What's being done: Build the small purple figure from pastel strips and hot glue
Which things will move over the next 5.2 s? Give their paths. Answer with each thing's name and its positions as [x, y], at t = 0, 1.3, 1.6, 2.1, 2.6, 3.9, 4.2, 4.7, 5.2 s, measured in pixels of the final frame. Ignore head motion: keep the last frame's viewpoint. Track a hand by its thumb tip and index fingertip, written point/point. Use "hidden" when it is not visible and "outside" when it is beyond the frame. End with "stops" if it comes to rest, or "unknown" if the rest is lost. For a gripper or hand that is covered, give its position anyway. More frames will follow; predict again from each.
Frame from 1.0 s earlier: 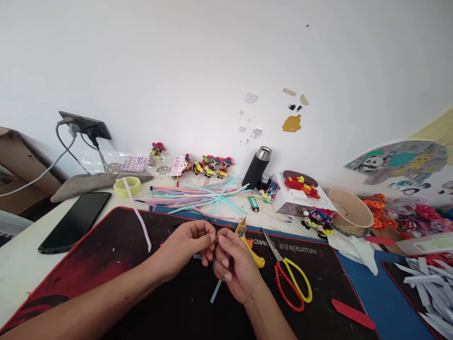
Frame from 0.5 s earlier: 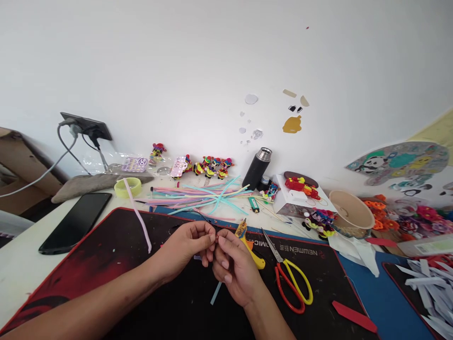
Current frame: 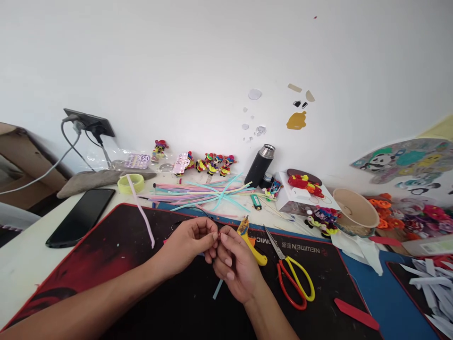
right hand: [221, 232]/[221, 242] [219, 235]/[223, 245] [221, 233]/[224, 243] [220, 234]/[223, 244] [219, 235]/[222, 245] [226, 228]/[228, 236] [222, 231]/[225, 239] [227, 228]/[224, 235] [221, 232]/[222, 242]

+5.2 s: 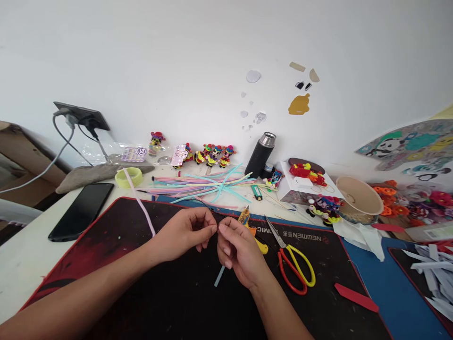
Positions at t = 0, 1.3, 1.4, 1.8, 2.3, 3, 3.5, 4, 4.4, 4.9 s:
left hand: [225, 228]/[214, 233] [226, 230]/[213, 237] [227, 231]/[215, 237] [224, 233]/[213, 236] [221, 233]/[214, 235] [227, 227]/[216, 234] [225, 229]/[215, 234] [221, 220]/[216, 224] [221, 232]/[216, 236] [222, 225]/[213, 230]

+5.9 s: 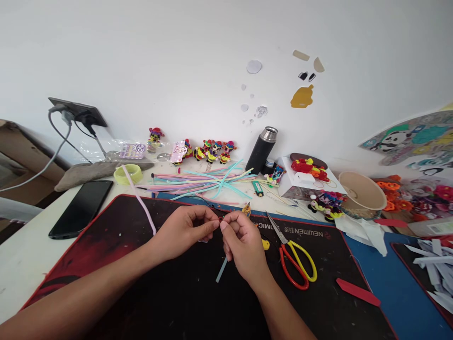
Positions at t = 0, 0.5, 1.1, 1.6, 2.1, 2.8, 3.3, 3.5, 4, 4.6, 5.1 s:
right hand: [220, 221]/[223, 227] [219, 223]/[223, 230] [218, 225]/[222, 231] [217, 225]/[222, 232] [215, 227]/[221, 233] [215, 227]/[220, 233] [215, 228]/[220, 234] [218, 223]/[222, 229] [220, 222]/[224, 229] [219, 225]/[223, 232] [215, 232]/[221, 235]

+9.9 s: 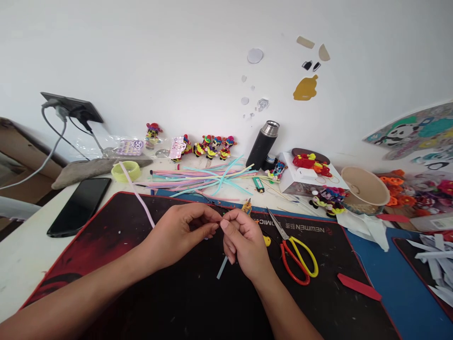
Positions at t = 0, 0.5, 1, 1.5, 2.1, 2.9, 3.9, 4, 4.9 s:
left hand: [219, 225]/[222, 227] [224, 226]/[219, 226] [225, 228]/[221, 222] [225, 219]/[219, 227] [220, 224]/[221, 227] [224, 221]/[216, 221] [226, 219]/[219, 225] [224, 220]/[219, 226] [224, 216]/[216, 224]

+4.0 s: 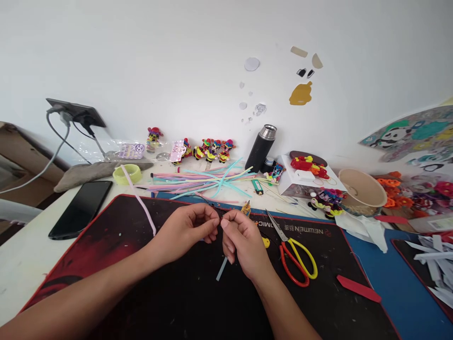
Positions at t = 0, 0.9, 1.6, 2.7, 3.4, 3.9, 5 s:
red and yellow scissors: [291, 249] [291, 249] [291, 249] [291, 249] [291, 249] [291, 249] [308, 251]
tiny thin dark craft piece: [219, 222] [219, 220] [219, 220] [219, 221] [217, 218] [215, 221] [210, 214]
left hand: [223, 221]/[218, 227] [223, 217]/[216, 225] [224, 219]/[217, 225] [224, 223]/[216, 228] [224, 218]/[214, 223] [225, 222]/[212, 225] [218, 216]/[208, 220]
right hand: [221, 218]/[223, 226] [221, 216]/[222, 226] [220, 217]/[222, 227] [221, 216]/[222, 225] [228, 212]/[228, 220] [280, 232]/[276, 238] [312, 256]/[310, 250]

